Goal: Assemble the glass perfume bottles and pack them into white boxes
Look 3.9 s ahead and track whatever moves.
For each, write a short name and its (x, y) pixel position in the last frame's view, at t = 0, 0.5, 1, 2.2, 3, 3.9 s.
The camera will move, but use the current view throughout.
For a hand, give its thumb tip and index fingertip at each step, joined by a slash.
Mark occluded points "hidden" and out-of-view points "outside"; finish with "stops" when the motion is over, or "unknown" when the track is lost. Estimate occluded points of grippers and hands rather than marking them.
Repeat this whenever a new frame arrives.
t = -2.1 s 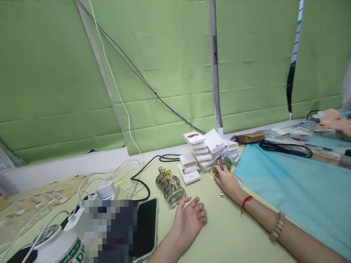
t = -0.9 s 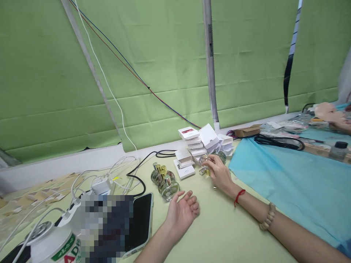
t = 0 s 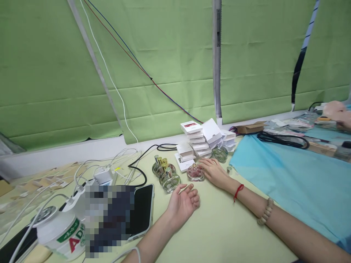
right hand: (205, 169)/(197, 165) (203, 170)/(202, 175) (210, 157)/(208, 154) (206, 162)/(206, 157) (220, 161)/(216, 159) (219, 165)/(217, 168)

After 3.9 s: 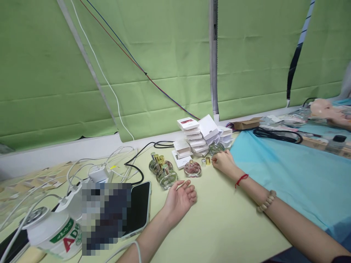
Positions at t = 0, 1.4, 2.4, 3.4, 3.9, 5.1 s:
spray pump with thin tube: (213, 160) (200, 153) (202, 153) (201, 153) (194, 157) (203, 157)
right hand: (215, 161)/(213, 164) (202, 155)/(198, 150) (203, 152)/(204, 150) (203, 152)/(199, 151) (200, 159)/(195, 155) (206, 161)/(202, 158)

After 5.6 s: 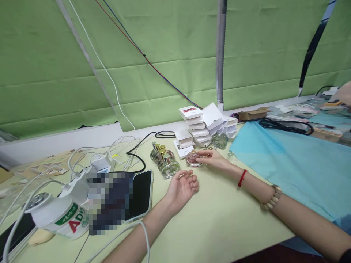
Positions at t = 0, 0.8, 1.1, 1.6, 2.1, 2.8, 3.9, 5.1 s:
spray pump with thin tube: (196, 154) (195, 156) (198, 152) (197, 151) (195, 153) (193, 155) (195, 154) (201, 147)
left hand: (189, 171)/(190, 173) (187, 171)/(193, 173) (186, 170)/(193, 172) (186, 170)/(192, 172) (184, 169)/(191, 174) (186, 167)/(200, 171) (188, 171)/(195, 172) (188, 170)/(194, 172)
right hand: (196, 159)/(193, 156) (199, 155)/(194, 156) (204, 150)/(199, 150) (202, 155)/(196, 152) (181, 195)/(172, 187) (196, 156)/(193, 153) (197, 156)/(194, 154) (202, 147)/(200, 151)

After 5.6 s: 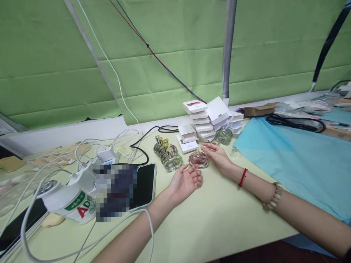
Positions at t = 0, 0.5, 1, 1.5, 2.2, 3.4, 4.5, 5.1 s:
spray pump with thin tube: (203, 145) (205, 143) (208, 142) (206, 143) (199, 146) (195, 149) stops
right hand: (201, 147)/(201, 145) (206, 142)/(203, 143) (208, 139)/(205, 144) (206, 142)/(205, 142) (200, 150)/(199, 146) (197, 151)/(194, 147) stops

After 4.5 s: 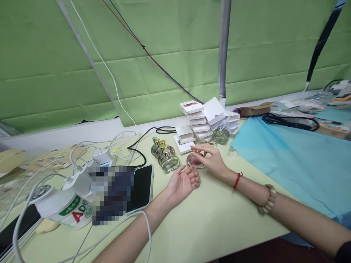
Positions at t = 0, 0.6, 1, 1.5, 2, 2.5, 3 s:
gold metal collar: hidden hidden hidden (209, 147) (202, 142) (195, 148) (195, 151)
right hand: (194, 153)/(190, 148) (196, 152)/(192, 149) (208, 140)/(203, 137) (212, 145)/(206, 142) (204, 141)/(203, 137) (198, 146)/(195, 142) (195, 154)/(192, 148)

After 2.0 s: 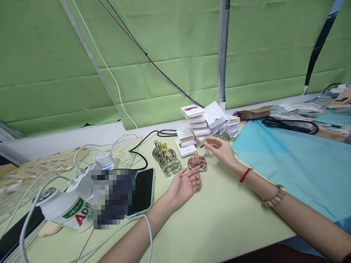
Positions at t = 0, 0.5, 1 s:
gold metal collar: (203, 145) (196, 151) (196, 154)
right hand: (205, 144)/(204, 140) (199, 149)/(196, 145) (197, 157)/(194, 151)

